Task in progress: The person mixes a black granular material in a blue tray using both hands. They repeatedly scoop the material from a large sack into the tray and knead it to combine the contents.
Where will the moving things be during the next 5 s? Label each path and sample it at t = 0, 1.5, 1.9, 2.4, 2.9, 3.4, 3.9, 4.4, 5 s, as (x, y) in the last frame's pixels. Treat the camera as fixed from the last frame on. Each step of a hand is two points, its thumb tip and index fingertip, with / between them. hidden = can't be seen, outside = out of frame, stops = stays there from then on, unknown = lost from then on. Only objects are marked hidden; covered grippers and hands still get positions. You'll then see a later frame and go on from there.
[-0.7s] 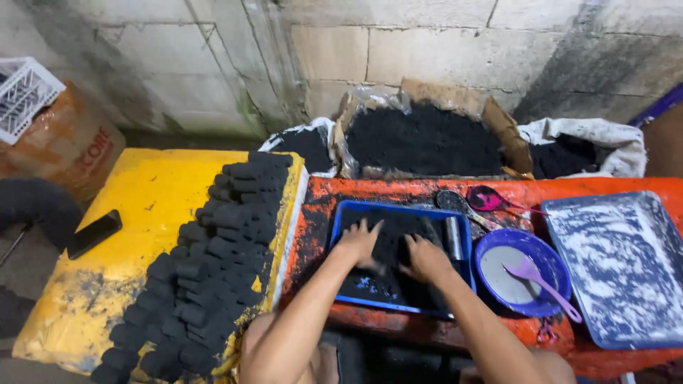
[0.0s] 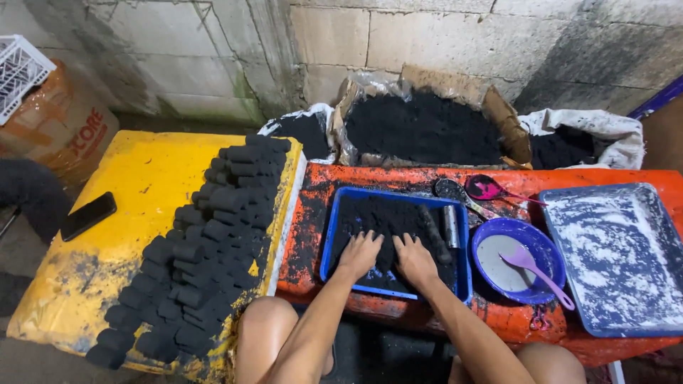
left hand: (374, 254)/(380, 236) (378, 222)/(381, 207) (378, 216)/(382, 195) (387, 218)/(387, 207) (374, 217)/(383, 196) (386, 216)/(387, 205) (370, 213)/(378, 197) (377, 264)/(382, 212) (374, 259)/(381, 231)
right hand: (398, 261)/(396, 238) (425, 200)/(430, 185) (419, 210)/(429, 188) (428, 197)/(426, 189) (427, 199)/(429, 186) (425, 192)/(426, 187) (430, 203)/(431, 194) (400, 252)/(402, 219) (398, 260)/(391, 234)

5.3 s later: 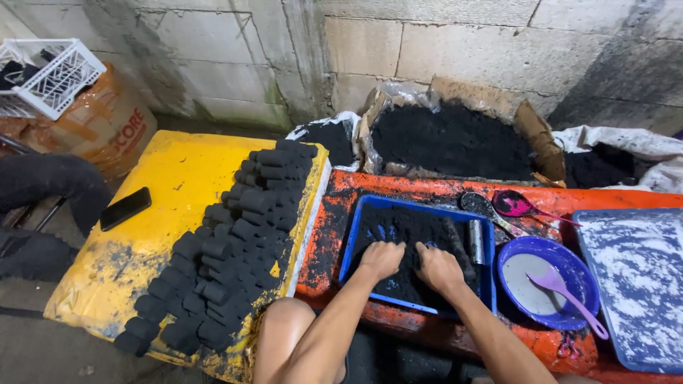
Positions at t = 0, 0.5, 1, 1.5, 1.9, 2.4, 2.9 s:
left hand: (396, 264)/(398, 253) (405, 239)/(410, 213) (395, 238)/(403, 218) (402, 232)/(403, 211) (403, 227)/(409, 211) (394, 231)/(402, 211) (411, 229)/(405, 205)
right hand: (420, 269)/(419, 249) (432, 235)/(446, 214) (445, 240)/(454, 218) (446, 233)/(455, 210) (447, 228)/(466, 208) (448, 233)/(455, 217) (447, 213)/(451, 222)

